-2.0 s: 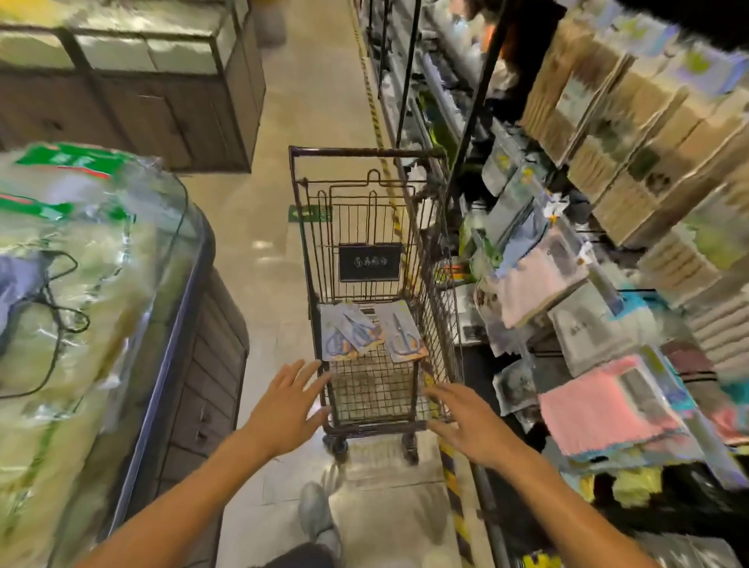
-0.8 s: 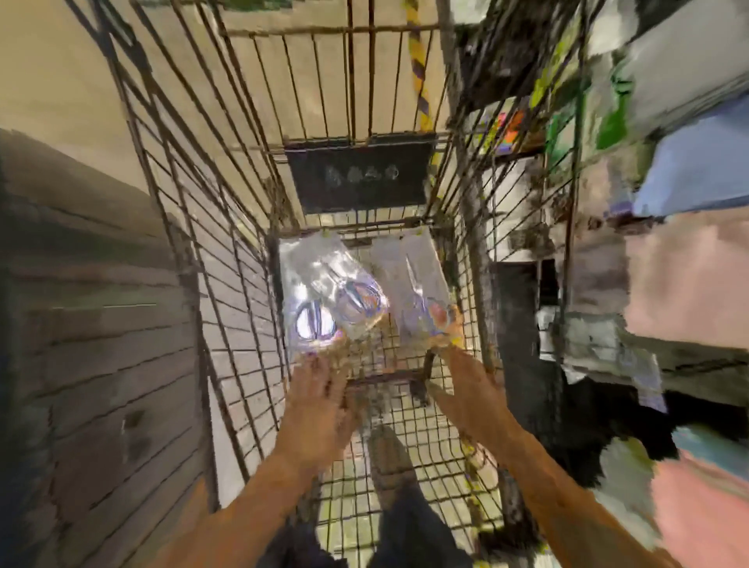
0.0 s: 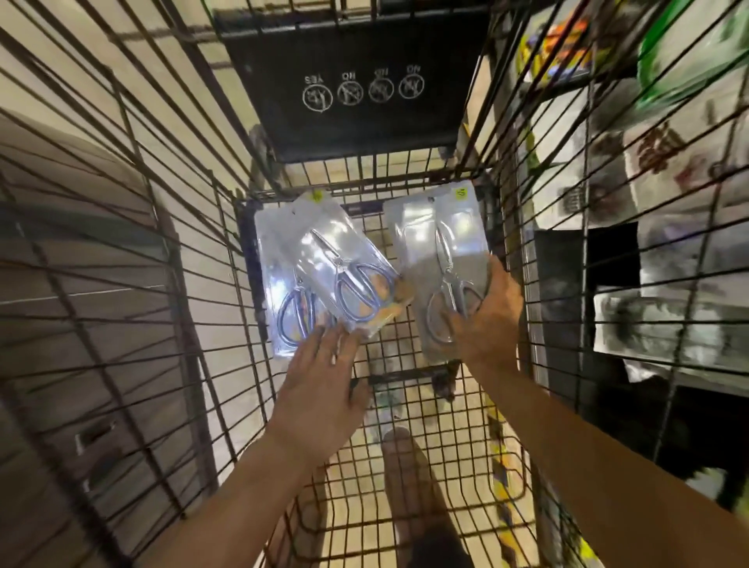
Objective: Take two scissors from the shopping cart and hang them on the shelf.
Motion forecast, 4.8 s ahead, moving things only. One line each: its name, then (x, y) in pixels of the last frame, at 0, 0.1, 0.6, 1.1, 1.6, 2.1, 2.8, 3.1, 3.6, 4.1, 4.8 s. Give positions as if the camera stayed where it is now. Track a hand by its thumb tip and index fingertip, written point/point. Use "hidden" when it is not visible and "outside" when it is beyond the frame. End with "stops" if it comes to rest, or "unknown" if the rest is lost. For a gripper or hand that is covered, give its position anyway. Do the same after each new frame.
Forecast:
packaged blue-handled scissors: (448, 272) (441, 273) (441, 332) (376, 312) (336, 309) (352, 322) outside hidden hidden hidden hidden
packaged blue-handled scissors: hidden hidden (431, 222) (431, 222) (438, 267) (433, 276) hidden hidden hidden hidden hidden
left hand: (364, 381)/(357, 334) (361, 383)/(355, 339) (391, 353)/(373, 311) (362, 334)/(333, 268) (326, 340)/(288, 276) (341, 355)/(305, 288) unknown
right hand: (442, 297)/(488, 259) (439, 300)/(489, 261) (460, 361)/(472, 328) (434, 333)/(442, 302) (425, 292)/(477, 262) (435, 307)/(462, 262) unknown

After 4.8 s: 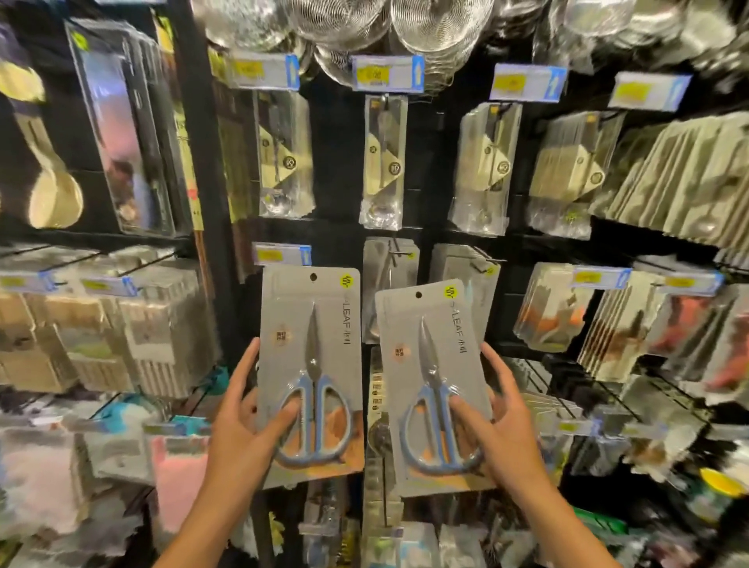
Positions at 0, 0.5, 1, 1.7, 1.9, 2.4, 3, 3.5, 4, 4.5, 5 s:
packaged blue-handled scissors: (311, 372) (307, 335) (313, 327) (292, 305) (287, 302) (312, 305) (377, 337) (396, 333) (394, 323) (392, 301) (399, 288)
packaged blue-handled scissors: (433, 384) (406, 340) (397, 334) (390, 305) (391, 301) (388, 285) hidden hidden hidden hidden hidden
left hand: (303, 403)/(259, 340) (296, 357)/(261, 305) (306, 350)/(271, 298) (282, 330)/(248, 277) (277, 328)/(241, 277) (299, 333)/(268, 281) (365, 360)/(338, 301) (386, 349)/(362, 301) (385, 340)/(362, 298) (386, 323)/(366, 285) (332, 405)/(335, 367)
right hand: (453, 398)/(482, 345) (420, 350)/(444, 311) (411, 345)/(433, 309) (398, 321)/(424, 289) (399, 319)/(422, 287) (371, 323)/(374, 296) (410, 351)/(418, 314) (427, 346)/(434, 313) (417, 335)/(428, 302) (399, 326)/(423, 288) (364, 397)/(356, 375)

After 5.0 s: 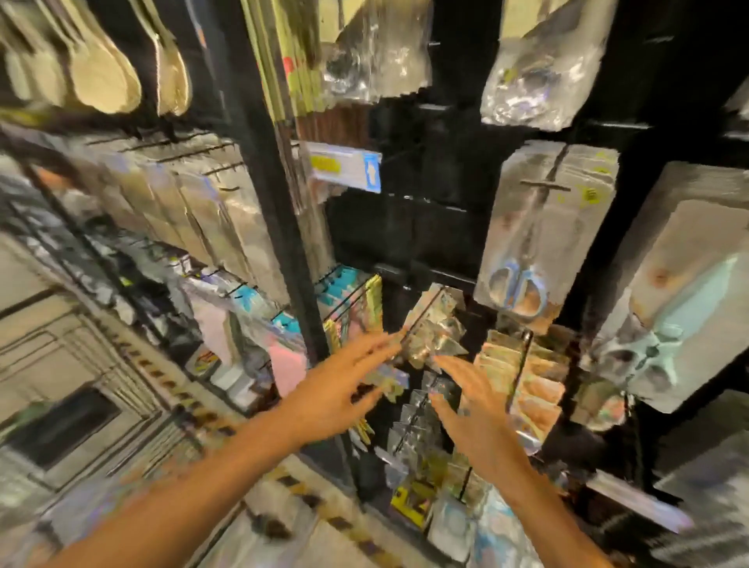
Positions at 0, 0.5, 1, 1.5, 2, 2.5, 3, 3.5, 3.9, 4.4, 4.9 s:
packaged blue-handled scissors: hidden (89, 511) (89, 511) (89, 511) (89, 511) (89, 511) (84, 514) (99, 496) (131, 471) (134, 468) (121, 463)
packaged blue-handled scissors: hidden (62, 540) (62, 540) (62, 540) (62, 540) (62, 540) (62, 540) (64, 531) (76, 539) (92, 526) (75, 517)
left hand: (380, 391)/(397, 342) (61, 564)/(89, 501) outside outside (28, 520)/(26, 522) (76, 526)/(52, 525) (82, 528)/(59, 526) (82, 517)/(63, 538) (90, 526)/(53, 539) (104, 516)/(63, 532) (68, 522)/(54, 518)
right hand: (431, 394)/(431, 359) (153, 516)/(149, 474) outside (7, 540)/(7, 517) (100, 472)/(96, 465) (110, 507)/(117, 496) (86, 521)/(95, 501) (105, 495)/(114, 487) (136, 476)/(142, 467) (136, 475)/(146, 462) (123, 472)/(130, 458)

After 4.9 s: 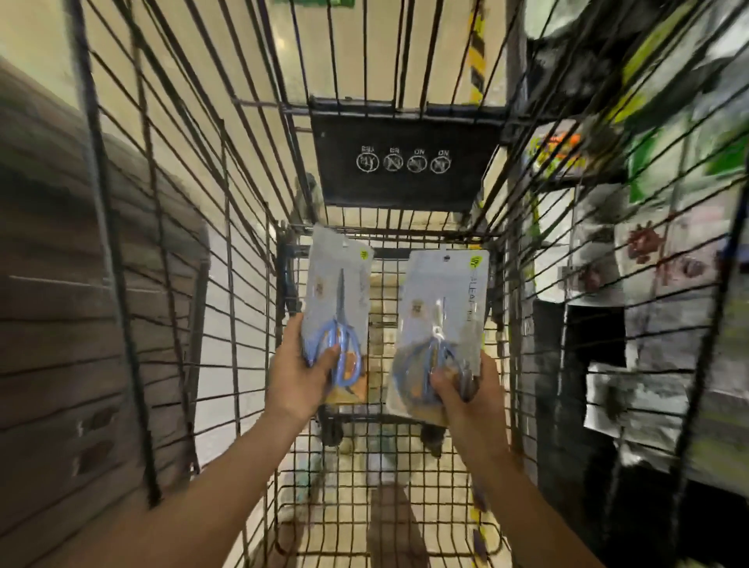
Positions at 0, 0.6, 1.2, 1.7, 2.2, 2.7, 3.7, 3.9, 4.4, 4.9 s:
packaged blue-handled scissors: (337, 316) outside hidden hidden hidden hidden hidden hidden hidden hidden

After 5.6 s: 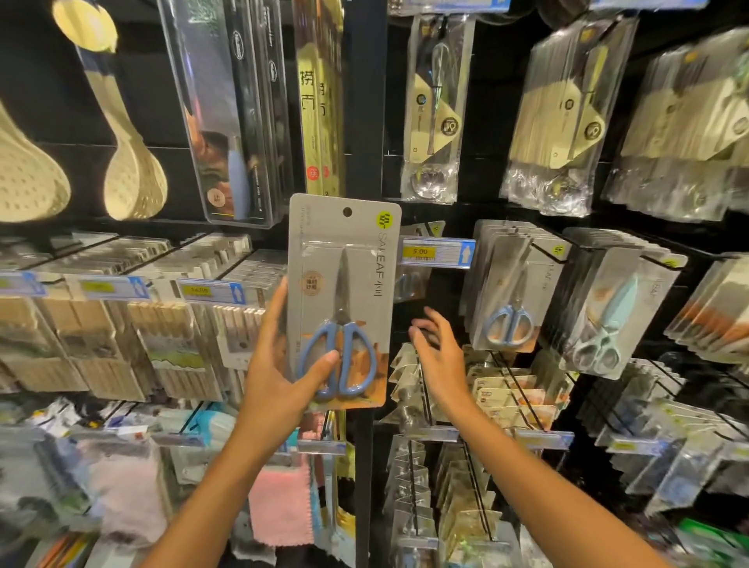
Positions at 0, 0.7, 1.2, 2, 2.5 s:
packaged blue-handled scissors: (341, 305) (416, 346) (436, 367) (426, 327) (421, 304)
left hand: (335, 354)/(289, 280) (346, 312)/(324, 255) (384, 278)/(366, 224) stops
right hand: (411, 331)/(425, 309) (451, 371)/(459, 333) (466, 386)/(472, 357) (454, 338)/(461, 313) (443, 312)/(448, 294)

